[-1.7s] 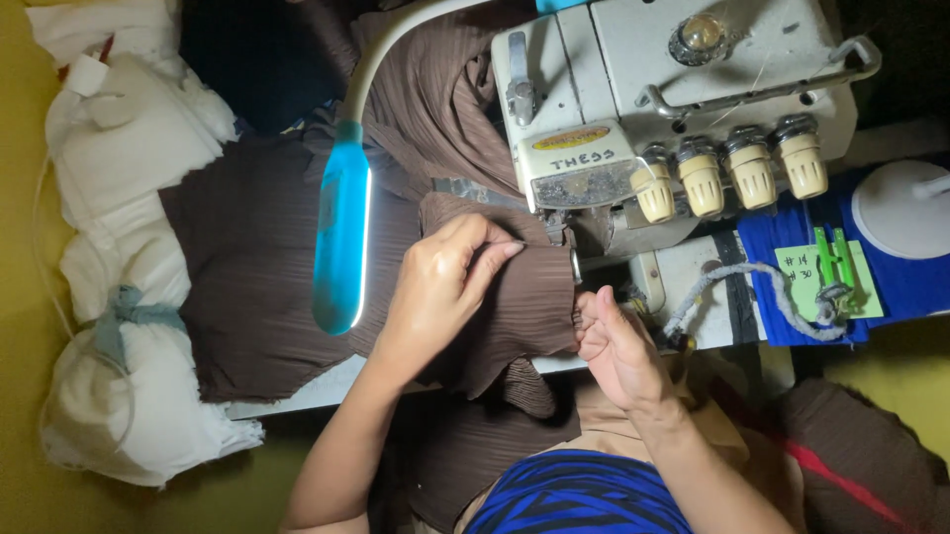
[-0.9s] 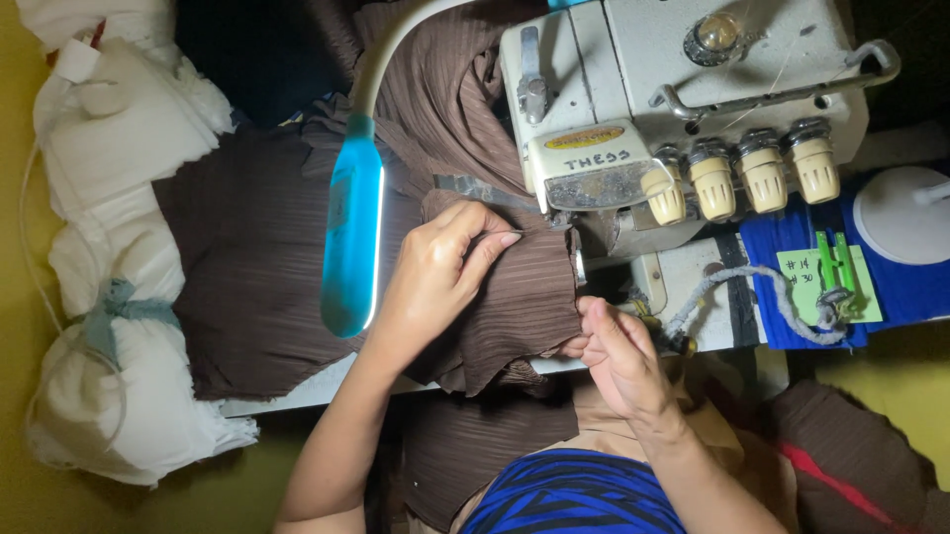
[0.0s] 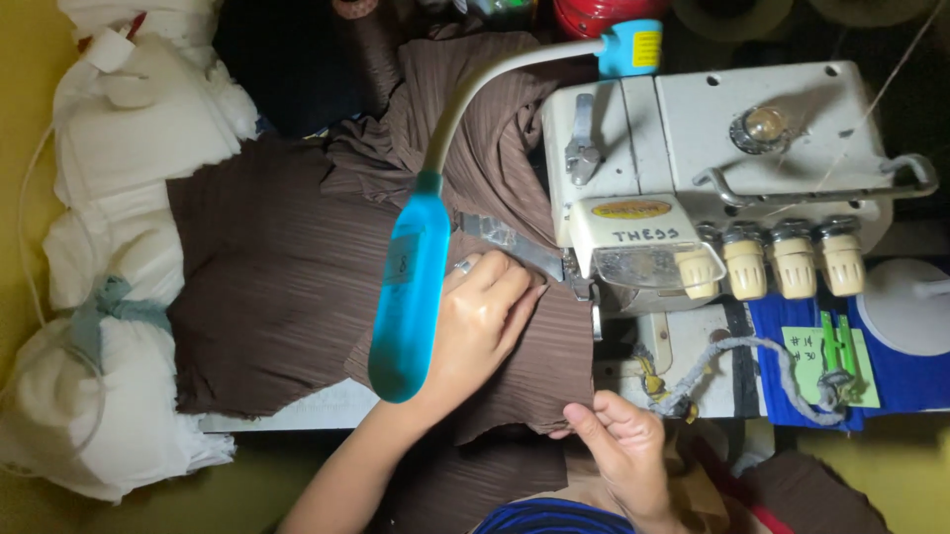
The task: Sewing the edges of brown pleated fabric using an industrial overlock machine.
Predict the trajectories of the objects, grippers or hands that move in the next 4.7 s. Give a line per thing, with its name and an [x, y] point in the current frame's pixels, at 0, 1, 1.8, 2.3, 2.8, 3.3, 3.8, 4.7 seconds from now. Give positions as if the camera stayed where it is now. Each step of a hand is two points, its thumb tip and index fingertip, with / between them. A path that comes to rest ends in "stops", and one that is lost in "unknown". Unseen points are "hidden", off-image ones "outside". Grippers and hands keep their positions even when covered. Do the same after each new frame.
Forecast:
brown pleated fabric panel: [475, 252] [487, 263] [483, 171] [494, 143] stops
brown pleated fabric piece: [534, 363] [485, 350] [487, 196] [503, 162] stops
brown pleated fabric panel: [282, 282] [282, 282] [282, 282] [282, 282] [285, 283] [366, 361] [381, 396] [477, 285]
left hand: [540, 285]/[520, 301] [540, 262]/[523, 237] [423, 55]/outside [480, 191]/[439, 108] [405, 345]/[386, 350] [449, 451]/[460, 425] [203, 305]/[203, 303] [556, 356]/[567, 309]
right hand: [568, 408]/[558, 415] [588, 323]/[579, 374] [539, 390]/[536, 405] [538, 393]/[541, 408] [537, 393]/[543, 414] [462, 451]/[459, 419] [586, 419]/[589, 349] [562, 393]/[603, 332]

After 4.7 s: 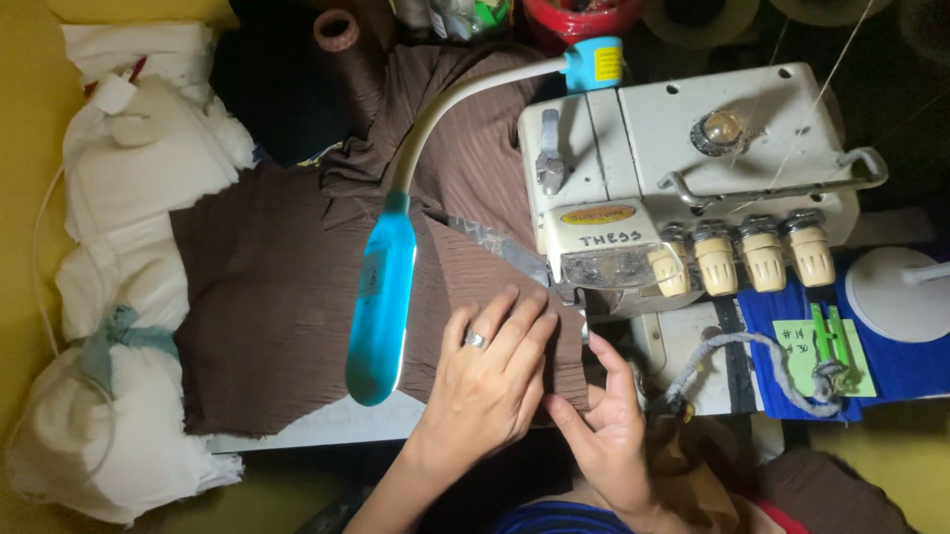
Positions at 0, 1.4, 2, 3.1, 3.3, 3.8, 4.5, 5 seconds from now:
brown pleated fabric panel: [468, 297] [486, 325] [472, 269] [457, 269] [458, 266] [457, 264] [437, 262] [434, 279]
brown pleated fabric piece: hidden [492, 503] [518, 376] [521, 375] [521, 373] [519, 375] [529, 373] [537, 363]
left hand: [541, 360]/[550, 315] [471, 498]/[466, 492] [524, 416]/[521, 414] [538, 324]/[515, 325] [543, 319]/[519, 317] [547, 324]/[520, 316] [542, 310]/[532, 307] [551, 296]/[543, 295]
right hand: [554, 397]/[592, 336] [576, 374]/[568, 371] [568, 397]/[562, 363] [563, 410]/[559, 372] [571, 407]/[559, 368] [604, 383]/[585, 369] [573, 391]/[558, 370] [622, 370]/[562, 357]

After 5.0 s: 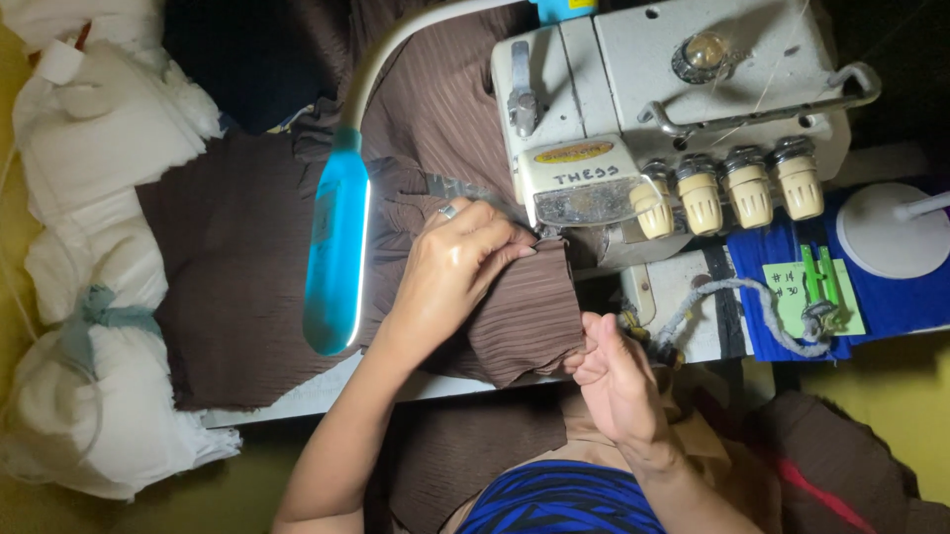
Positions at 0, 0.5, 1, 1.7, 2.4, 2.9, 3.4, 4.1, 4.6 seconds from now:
brown pleated fabric panel: [408, 237] [415, 217] [415, 234] [454, 244] [460, 243] [473, 254] [436, 114] stops
brown pleated fabric piece: [517, 316] [506, 317] [513, 338] [519, 310] [479, 291] [468, 286] [452, 129] stops
brown pleated fabric panel: [245, 274] [245, 274] [245, 274] [245, 274] [245, 274] [245, 274] [245, 274] [273, 262] [471, 282]
left hand: [528, 246]/[521, 246] [519, 245]/[519, 245] [516, 271]/[503, 272] [546, 289]/[522, 262] [504, 223]/[483, 182] [417, 270]/[399, 293] [362, 174]/[348, 137] [176, 283]/[203, 243] [492, 314]/[501, 288]
right hand: [606, 319]/[545, 311] [559, 336]/[539, 315] [551, 372]/[542, 384] [564, 355]/[566, 350] [564, 290]/[562, 337] [523, 338]/[526, 365] [522, 345]/[529, 370] [526, 345]/[536, 371] [517, 349]/[505, 320]

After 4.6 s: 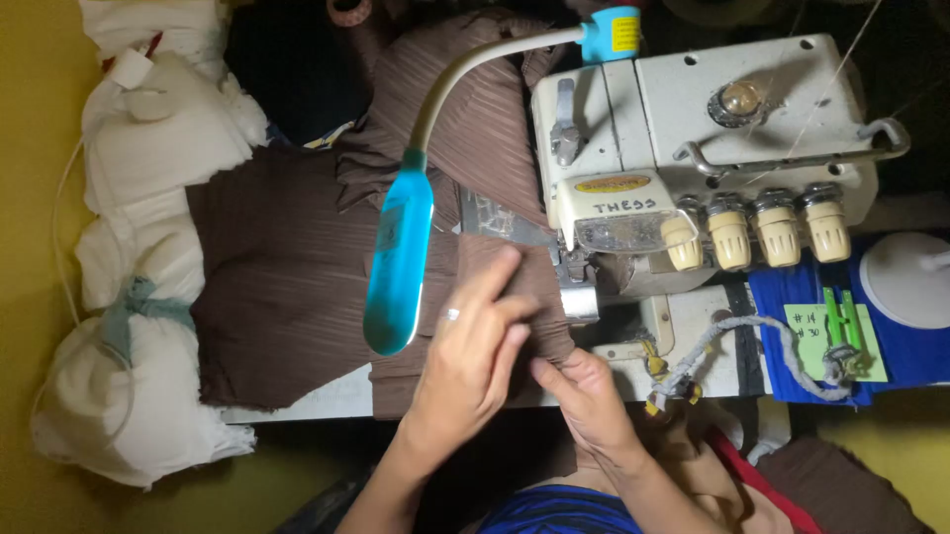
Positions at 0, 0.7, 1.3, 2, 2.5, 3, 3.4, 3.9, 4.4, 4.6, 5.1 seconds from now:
brown pleated fabric panel: [497, 297] [490, 299] [489, 312] [491, 314] [504, 273] [498, 261] [476, 237] [459, 238] [460, 241] [457, 229] [480, 245]
brown pleated fabric piece: [512, 460] [512, 460] [485, 459] [499, 464] [483, 412] [540, 386] [539, 343] [534, 344] [537, 351] [533, 337] [537, 302]
left hand: [519, 328]/[528, 304] [531, 327]/[550, 296] [526, 468]/[514, 469] [513, 457]/[510, 447] [536, 352]/[525, 336] [562, 326]/[553, 325] [548, 277]/[539, 276] [547, 270]/[532, 271] [551, 275]/[522, 278] [545, 250]/[513, 253] [552, 306]/[537, 269]
right hand: [534, 366]/[524, 337] [568, 354]/[553, 328] [582, 362]/[565, 339] [592, 348]/[579, 355] [624, 336]/[583, 351] [630, 335]/[574, 347] [639, 339]/[576, 344] [580, 369]/[572, 380] [574, 383]/[557, 383] [576, 361]/[561, 376] [576, 316]/[566, 355]

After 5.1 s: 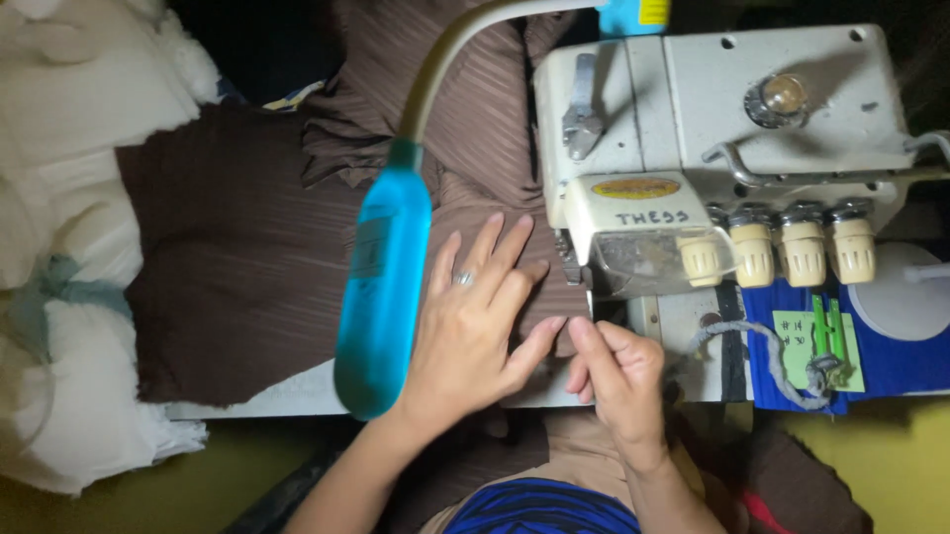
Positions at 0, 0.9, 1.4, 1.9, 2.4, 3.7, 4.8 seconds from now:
brown pleated fabric panel: [475, 237] [474, 152] [486, 102] stops
brown pleated fabric piece: [534, 304] [485, 179] [503, 126] stops
brown pleated fabric panel: [245, 260] [245, 260] [258, 270] [285, 320] [409, 478] [500, 319] [501, 320]
brown pleated fabric piece: [475, 467] [475, 467] [475, 467] [475, 467] hidden [440, 466] [281, 431]
left hand: [558, 318]/[543, 273] [388, 182]/[392, 137] [407, 338]/[372, 325] [424, 401]/[420, 397] [159, 487]/[205, 418] [558, 493]/[536, 479] [139, 409]/[148, 387]
right hand: [578, 324]/[563, 365] [541, 367]/[532, 386] [542, 380]/[534, 389] [460, 431]/[462, 380] [595, 520]/[613, 441] [605, 358]/[603, 346] [580, 368]/[569, 365]

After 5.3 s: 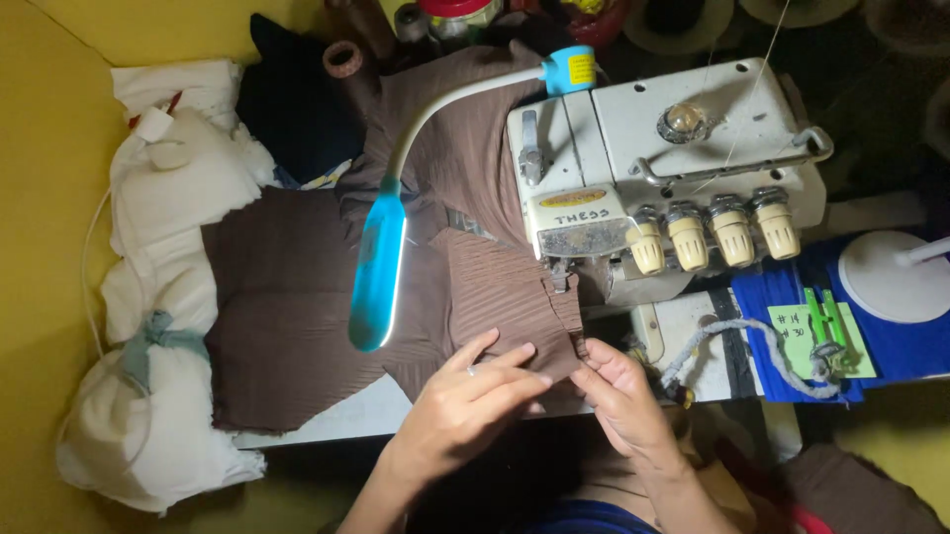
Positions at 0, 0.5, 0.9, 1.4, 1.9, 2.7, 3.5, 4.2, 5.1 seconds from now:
brown pleated fabric panel: [497, 289] [504, 271] [457, 258] [492, 280] [453, 257] [447, 257] [473, 285] [477, 266] [451, 167]
brown pleated fabric piece: [512, 378] [518, 341] [520, 342] [539, 362] [523, 339] [523, 357] [515, 320] [476, 316] [468, 184]
left hand: [524, 405]/[535, 378] [491, 292]/[485, 293] [527, 274]/[523, 279] [548, 319]/[521, 329] [519, 269]/[509, 272] [515, 279]/[501, 286] [536, 314]/[526, 291] [505, 246]/[477, 223] [401, 270]/[389, 252]
right hand: [566, 365]/[557, 352] [572, 368]/[566, 345] [571, 377]/[564, 350] [610, 348]/[575, 340] [616, 352]/[589, 340] [569, 398]/[573, 407] [569, 365]/[561, 392] [576, 323]/[564, 364] [582, 475]/[624, 410]

